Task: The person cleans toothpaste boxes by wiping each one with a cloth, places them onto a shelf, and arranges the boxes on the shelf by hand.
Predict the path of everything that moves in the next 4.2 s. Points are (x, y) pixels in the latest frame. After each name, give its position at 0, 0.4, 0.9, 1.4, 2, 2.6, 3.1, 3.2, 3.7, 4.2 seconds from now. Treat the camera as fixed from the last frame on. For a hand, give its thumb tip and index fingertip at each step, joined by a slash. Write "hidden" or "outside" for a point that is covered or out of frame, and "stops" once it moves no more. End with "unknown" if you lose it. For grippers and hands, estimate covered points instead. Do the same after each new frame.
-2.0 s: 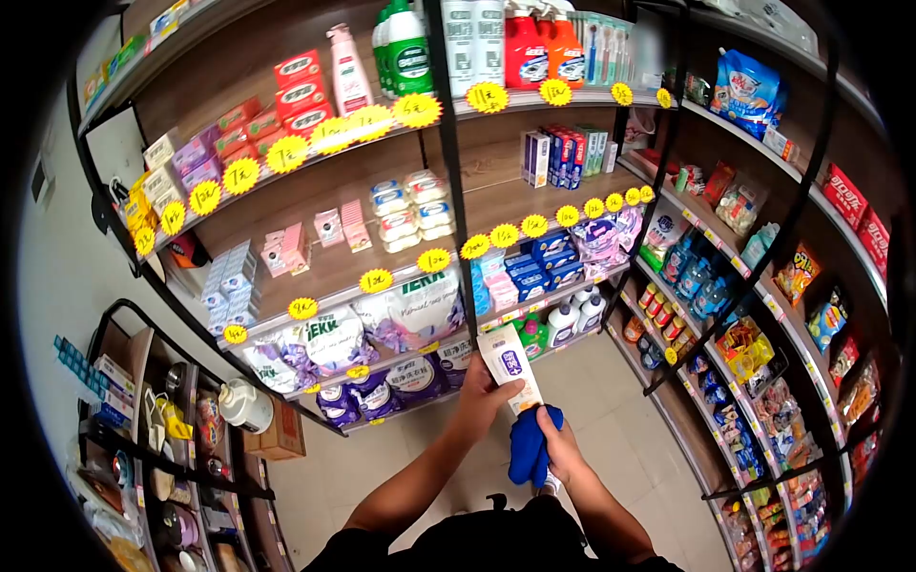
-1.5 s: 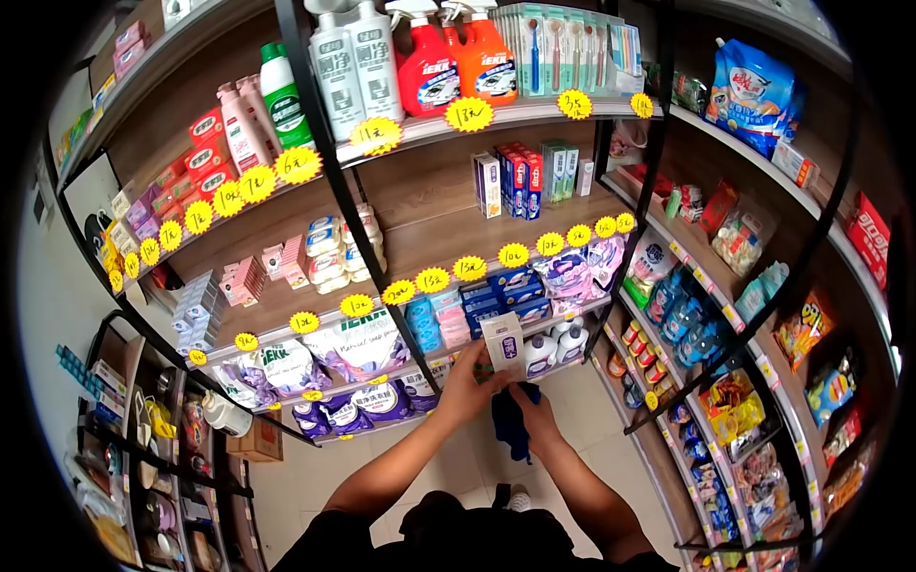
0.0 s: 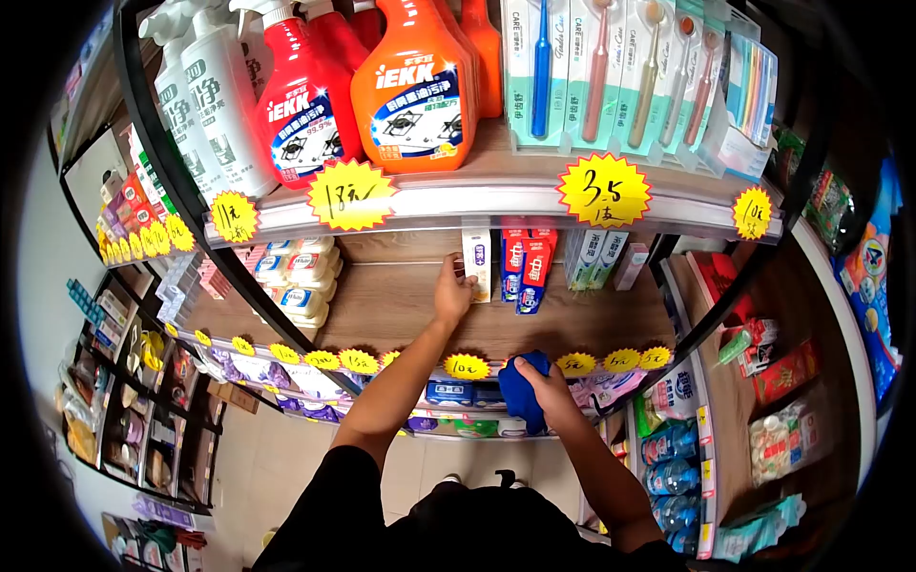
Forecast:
blue cloth: (524, 389) (542, 389) (535, 418) (541, 415) (456, 463) (306, 555) (238, 544) (227, 532) (166, 472) (146, 470)
left hand: (473, 277)/(462, 255) (477, 283)/(463, 260) (480, 287)/(463, 263) (531, 398)/(520, 379) (445, 458)/(440, 449) (292, 559)/(287, 547) (224, 553)/(229, 548) (217, 544)/(222, 539) (180, 500)/(183, 496) (157, 495)/(164, 495)
right hand: (520, 359)/(520, 359) (539, 360)/(535, 360) (530, 394)/(528, 395) (541, 413)/(542, 389) (459, 454)/(462, 438) (305, 552)/(303, 541) (229, 531)/(232, 537) (218, 521)/(221, 526) (163, 478)/(161, 459) (144, 474)/(138, 448)

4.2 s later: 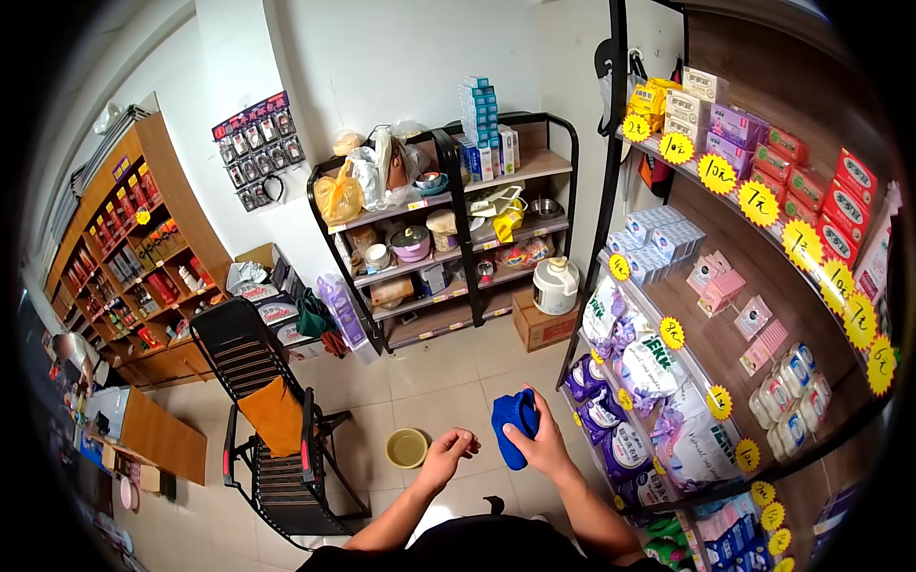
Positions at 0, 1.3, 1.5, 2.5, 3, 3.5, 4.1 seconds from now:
blue cloth: (514, 423) (559, 452) (559, 459) (515, 546) outside outside hidden
left hand: (467, 435)/(474, 441) (536, 461)/(542, 463) (533, 471)/(539, 472) (489, 559)/(498, 546) outside outside unknown
right hand: (506, 428)/(529, 386) (569, 459)/(575, 431) (569, 468)/(575, 438) outside/(523, 549) outside unknown

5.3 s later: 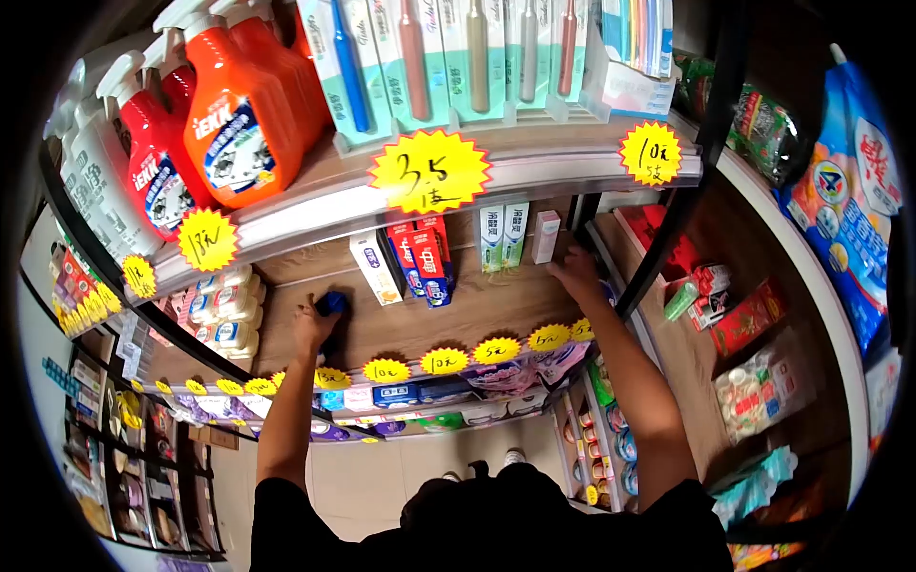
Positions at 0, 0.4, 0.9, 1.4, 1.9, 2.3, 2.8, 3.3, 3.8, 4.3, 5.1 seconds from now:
small pink and white box: (545, 237) (545, 230) (564, 228) hidden hidden hidden hidden hidden hidden hidden hidden
bunch of green toothpaste boxes: (502, 237) (502, 237) (502, 237) (505, 248) (502, 256) (504, 258) (516, 255) (529, 253) (529, 249) (532, 250) (525, 236)
left hand: (336, 310)/(313, 294) (359, 304)/(339, 290) (489, 270)/(481, 252) (477, 244)/(467, 234) (464, 224)/(471, 225) (471, 224)/(474, 227) (476, 227)/(480, 229) (498, 228)/(506, 229) (499, 230)/(509, 229) (499, 237)/(507, 240) (390, 271)/(401, 257)
right hand: (550, 268)/(569, 250) (528, 251)/(554, 232) (553, 229)/(574, 216) (552, 223)/(570, 208) (521, 223)/(516, 229) (520, 224)/(515, 226) (532, 223)/(527, 226) (547, 218)/(541, 222) (544, 217)/(536, 221) (553, 213)/(547, 219) (460, 244)/(458, 252)

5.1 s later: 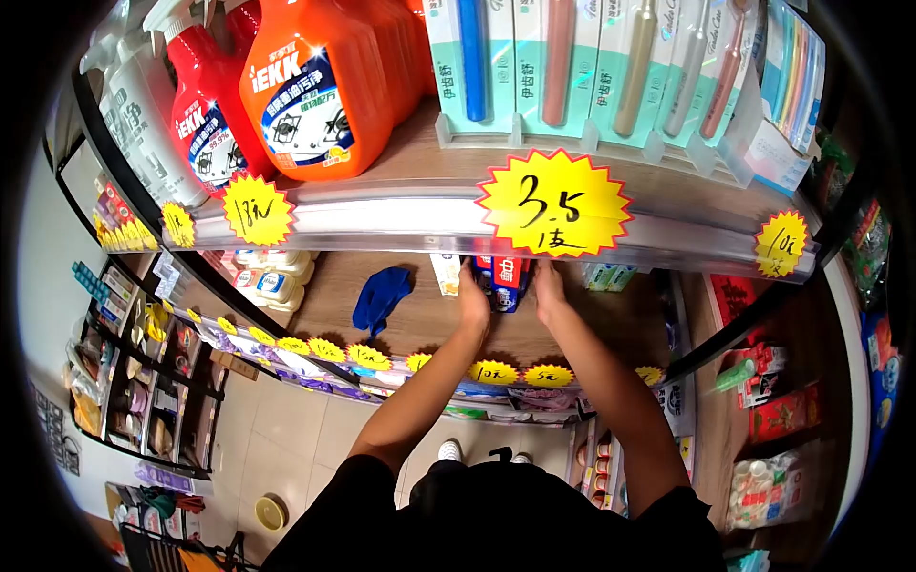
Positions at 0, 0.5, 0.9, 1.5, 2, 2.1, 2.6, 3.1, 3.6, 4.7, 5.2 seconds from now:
bunch of red and blue toothpaste boxes: (494, 273) (497, 268) (501, 233) (502, 230) (516, 237) (519, 234) (534, 231) (547, 228) (557, 229) stops
red and blue toothpaste box: (507, 282) (506, 280) (505, 267) (505, 262) (506, 263) (512, 265) (552, 270) (564, 270) (573, 274) (565, 288) (560, 275)
left hand: (461, 265)/(476, 251) (469, 257)/(489, 247) (471, 248)/(494, 245) (472, 240)/(496, 235) (481, 238)/(507, 236) (486, 237)/(512, 236) (503, 240)/(529, 240) (515, 240)/(544, 242) (525, 242)/(554, 245) (564, 314)/(554, 287) (552, 300)/(541, 267)
right hand: (541, 253)/(535, 259) (539, 246)/(524, 250) (533, 241)/(514, 245) (531, 240)/(510, 241) (536, 241)/(512, 245) (539, 240)/(516, 244) (554, 242)/(535, 243) (565, 244)/(550, 243) (574, 246)/(557, 243) (574, 255)/(557, 255) (582, 258)/(566, 258)

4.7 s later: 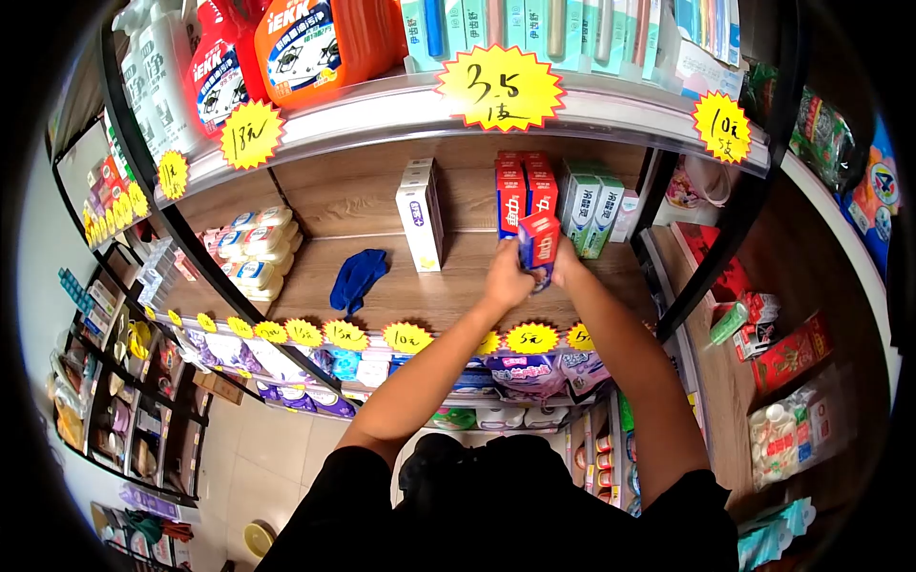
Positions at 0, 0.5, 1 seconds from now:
left hand: (539, 266)/(526, 238) (526, 255)/(511, 223) (539, 254)/(486, 204)

